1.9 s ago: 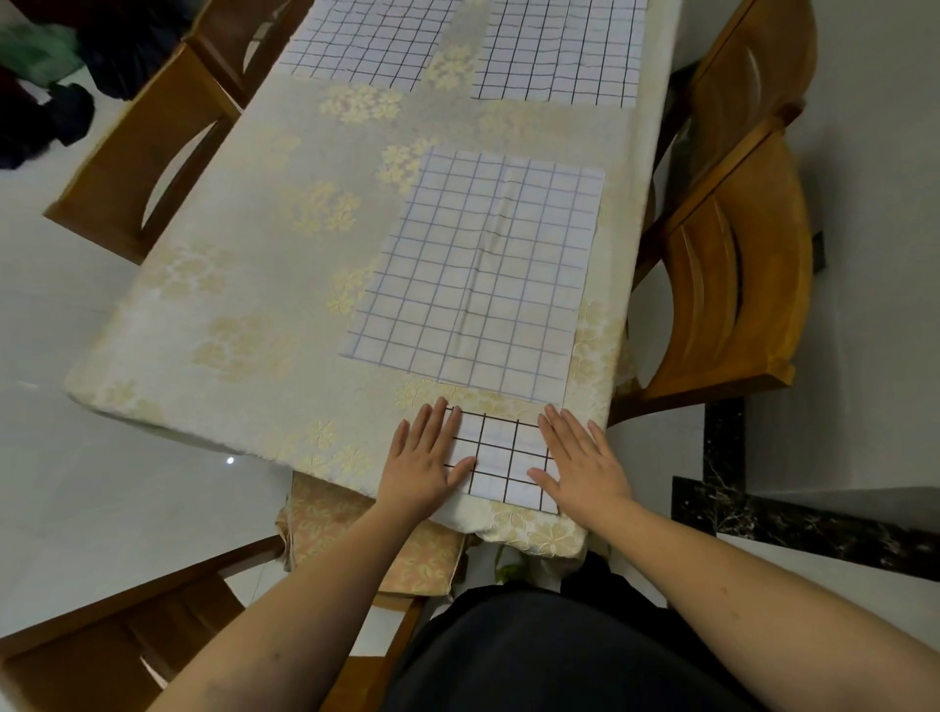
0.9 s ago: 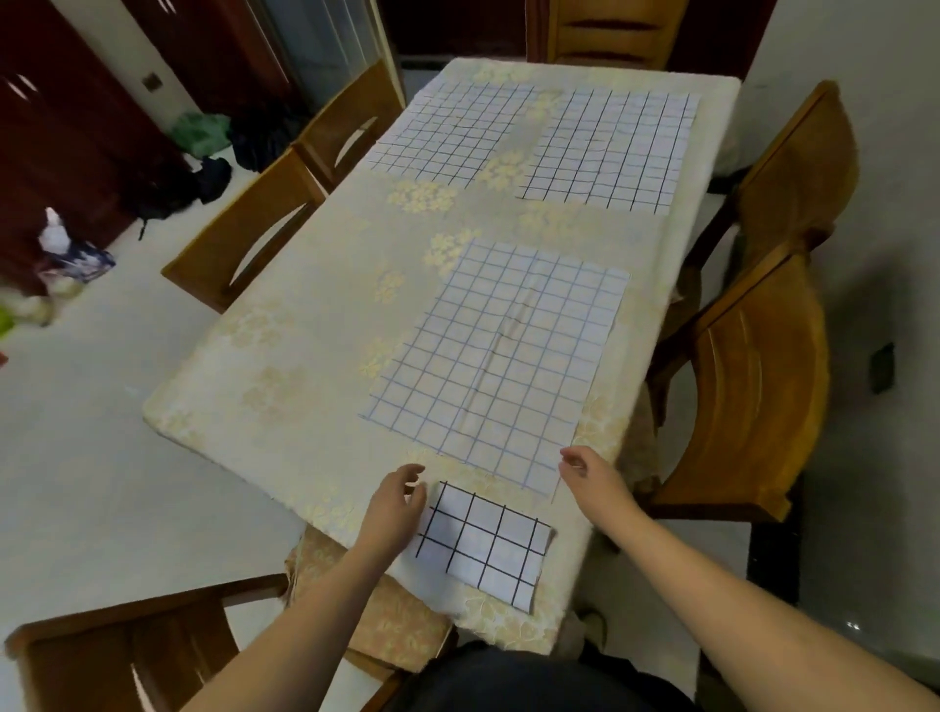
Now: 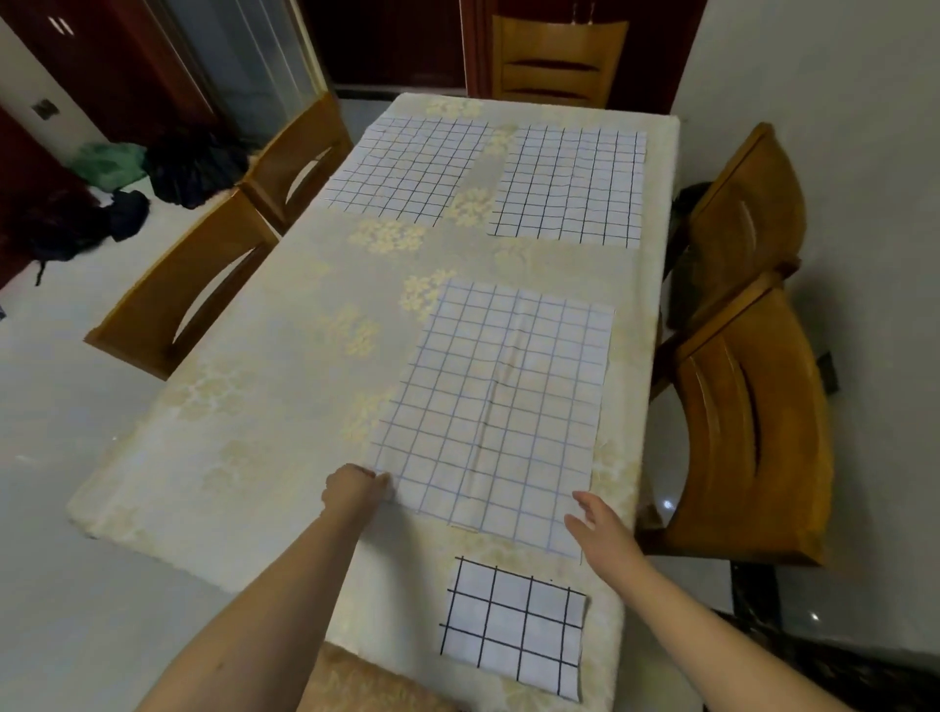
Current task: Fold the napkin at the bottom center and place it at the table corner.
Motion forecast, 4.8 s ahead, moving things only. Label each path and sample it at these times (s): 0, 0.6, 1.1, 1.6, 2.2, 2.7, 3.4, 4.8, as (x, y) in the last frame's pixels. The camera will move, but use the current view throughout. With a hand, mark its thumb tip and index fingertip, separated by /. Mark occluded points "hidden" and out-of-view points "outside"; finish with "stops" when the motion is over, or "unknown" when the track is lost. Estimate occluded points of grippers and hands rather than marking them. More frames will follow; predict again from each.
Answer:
white napkin with black grid pattern: (499, 404) (497, 405) (506, 408) (539, 412) (548, 413) (542, 414) (520, 418) (470, 478)
left hand: (387, 478)/(379, 488) (382, 479)/(374, 491) (411, 463)/(416, 454) (531, 506)/(570, 467) (561, 548)/(569, 504) (495, 467)/(466, 461) (480, 461)/(454, 408) (404, 508)/(402, 492)
right hand: (566, 515)/(570, 492) (557, 525)/(561, 496) (554, 535)/(555, 505) (561, 544)/(562, 506) (599, 500)/(597, 483) (582, 496)/(583, 480) (565, 493)/(564, 475) (469, 472)/(447, 447)

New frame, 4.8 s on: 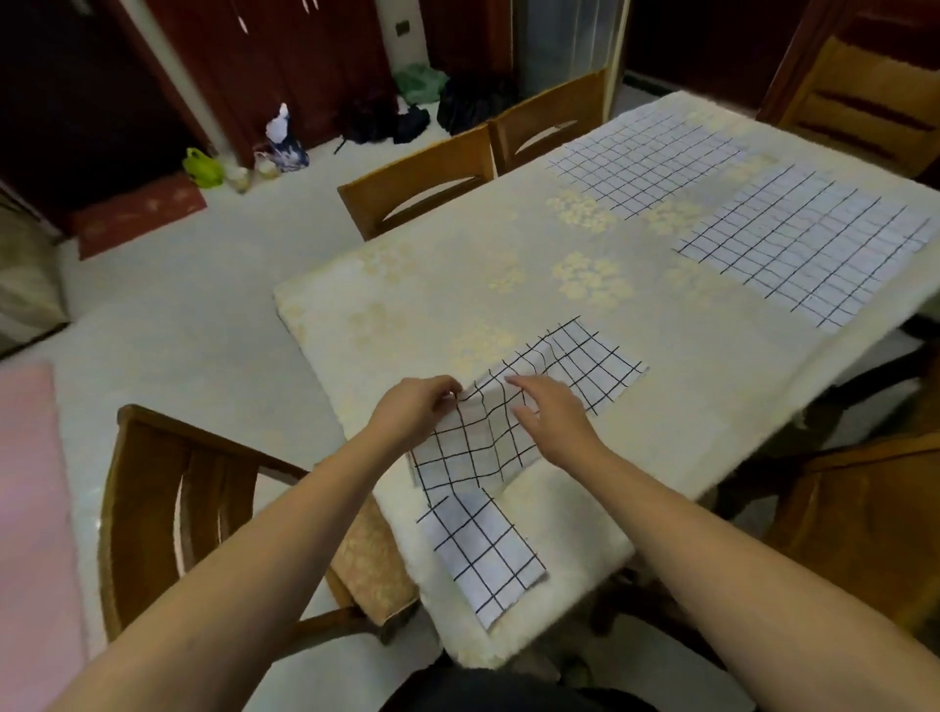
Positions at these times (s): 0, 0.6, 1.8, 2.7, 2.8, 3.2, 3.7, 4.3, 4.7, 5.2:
white napkin with black grid pattern: (511, 411) (469, 426) (522, 375) (532, 405) (531, 408) (531, 415) (534, 414) (532, 405) stops
left hand: (451, 395)/(457, 386) (393, 384)/(398, 386) (411, 356)/(401, 359) (389, 352)/(390, 369) (394, 352)/(395, 368) (417, 362)/(413, 366) (405, 369)/(403, 379) (483, 398)/(480, 382) (520, 403)/(513, 379) (479, 396)/(479, 370)
right hand: (511, 402)/(508, 377) (468, 385)/(469, 375) (644, 355)/(636, 345) (668, 338)/(665, 354) (661, 343)/(656, 355) (653, 361)/(652, 361) (641, 352)/(645, 362) (571, 384)/(571, 365) (528, 385)/(527, 361) (587, 372)/(591, 343)

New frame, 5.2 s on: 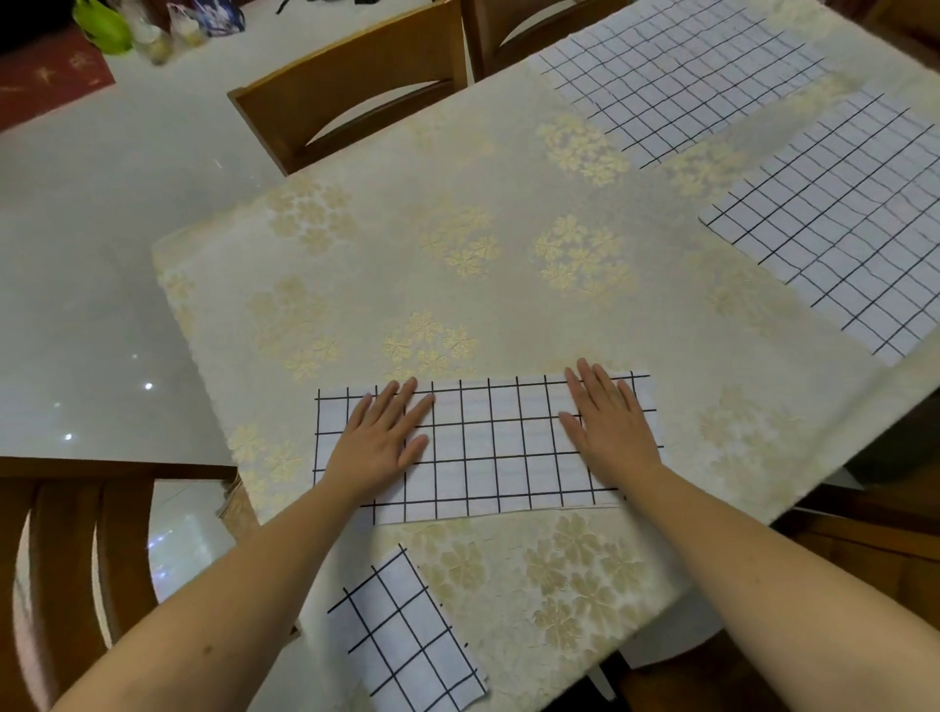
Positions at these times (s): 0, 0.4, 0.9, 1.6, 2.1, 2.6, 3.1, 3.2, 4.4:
white napkin with black grid pattern: (491, 446) (491, 446) (491, 446) (506, 460) (472, 450) (496, 443) (479, 453) (482, 457) (514, 497)
left hand: (421, 433)/(424, 392) (390, 422)/(384, 382) (479, 387)/(479, 372) (499, 388)/(499, 376) (474, 350)/(478, 338) (417, 362)/(417, 346) (388, 370)/(392, 369) (391, 384)/(394, 390) (464, 458)/(447, 422)
right hand: (567, 410)/(576, 365) (616, 409)/(645, 375) (517, 496)/(508, 473) (533, 526)/(535, 506) (534, 489)/(551, 453) (596, 418)/(603, 402) (584, 414)/(586, 417) (588, 426)/(591, 428) (594, 488)/(601, 462)

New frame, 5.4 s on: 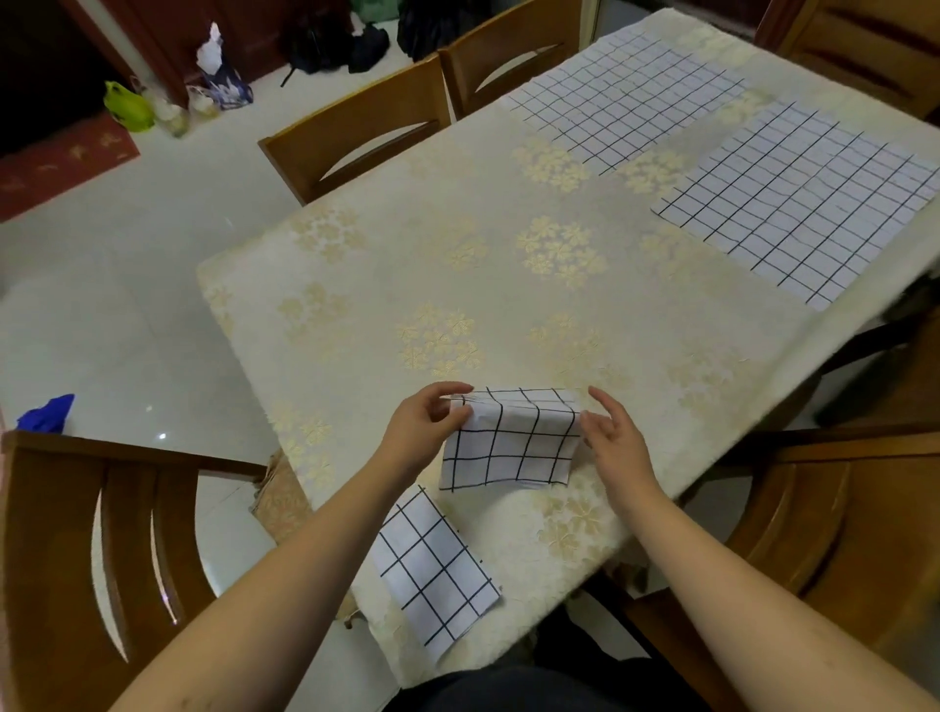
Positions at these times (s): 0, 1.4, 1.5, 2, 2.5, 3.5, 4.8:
white napkin with black grid pattern: (511, 440) (507, 425) (502, 419) (502, 419) (502, 419) (502, 419) (512, 432)
left hand: (469, 407)/(474, 390) (488, 445)/(489, 406) (483, 441)/(475, 402) (486, 451)/(487, 416) (477, 439)/(474, 403) (482, 448)/(476, 408) (469, 430)/(451, 417)
right hand: (580, 412)/(583, 389) (529, 459)/(535, 418) (526, 459)/(533, 418) (507, 455)/(519, 421) (521, 471)/(548, 438) (513, 442)/(531, 408) (565, 453)/(583, 435)

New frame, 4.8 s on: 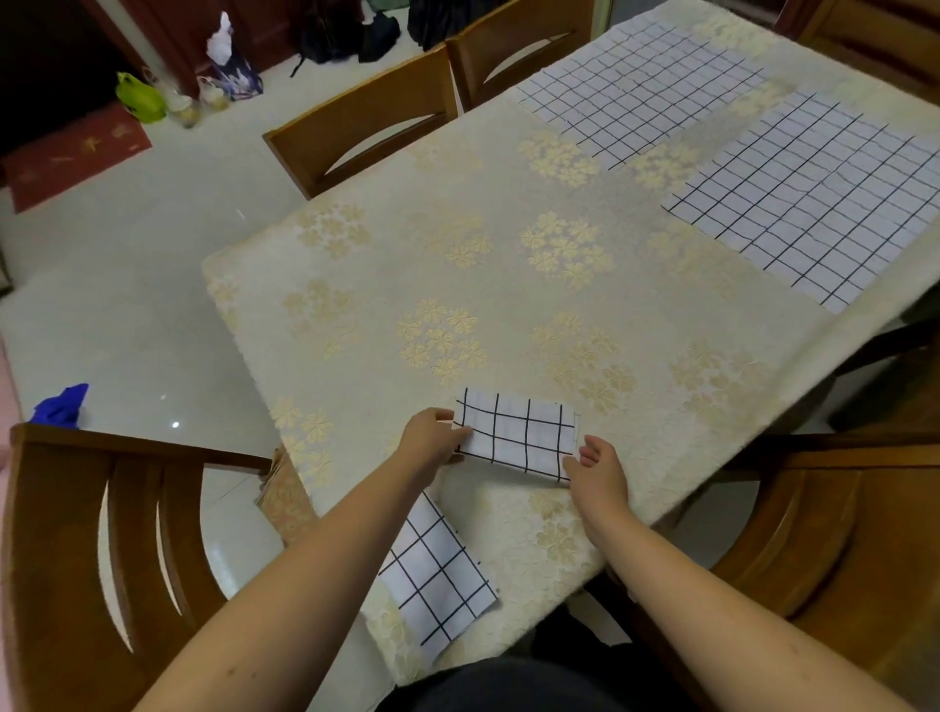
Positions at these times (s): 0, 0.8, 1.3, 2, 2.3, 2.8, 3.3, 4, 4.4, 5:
white napkin with black grid pattern: (513, 435) (474, 462) (428, 515) (414, 577) (420, 578) (416, 578) (422, 566) stops
left hand: (469, 431)/(452, 416) (410, 447)/(413, 444) (392, 462)/(390, 464) (388, 509)/(389, 501) (396, 509)/(398, 500) (391, 500)/(398, 481) (399, 557)/(427, 523) (394, 547)/(416, 490) (371, 523)/(391, 479) (268, 611)/(281, 572)
right hand: (567, 456)/(586, 438) (516, 463)/(516, 452) (477, 524)/(488, 530) (456, 621)/(466, 614) (471, 617)/(473, 647) (484, 613)/(496, 630) (409, 576)/(446, 551) (432, 598)/(482, 568) (428, 574)/(460, 541) (323, 630)/(360, 580)

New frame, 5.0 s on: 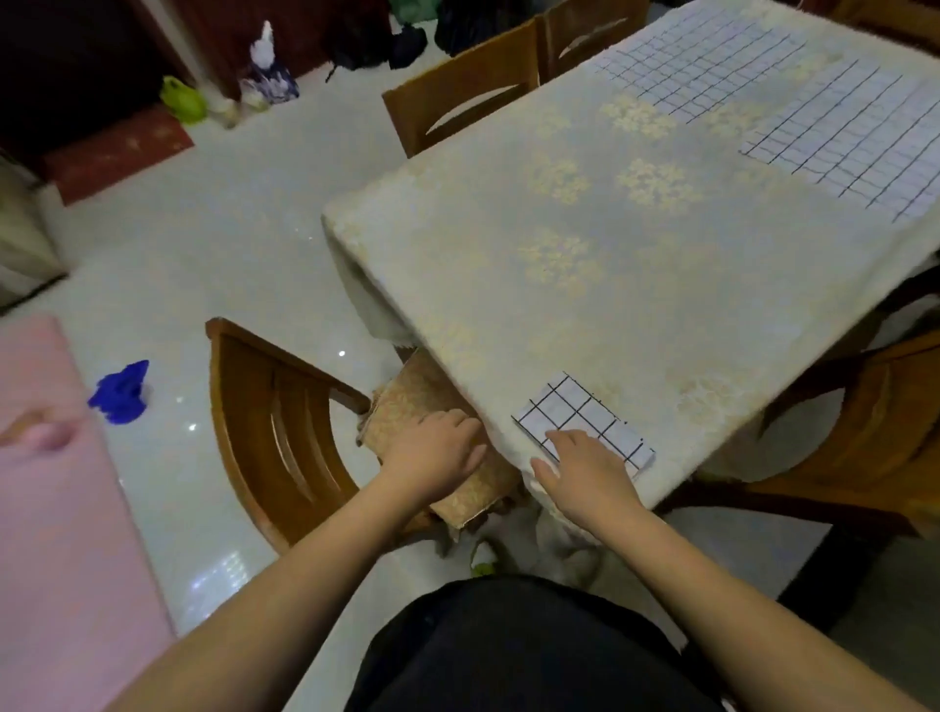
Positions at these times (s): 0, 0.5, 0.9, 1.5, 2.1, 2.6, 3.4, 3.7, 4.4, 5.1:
left hand: (486, 439)/(480, 419) (385, 553)/(371, 528) outside/(159, 702) outside outside outside (92, 128)/(103, 111) (124, 44)/(135, 29) outside outside
right hand: (534, 454)/(548, 426) (396, 537)/(405, 497) outside/(180, 644) outside/(32, 700) outside/(8, 451) (24, 362)/(58, 336) (123, 132)/(146, 122) (159, 60)/(191, 57) outside outside

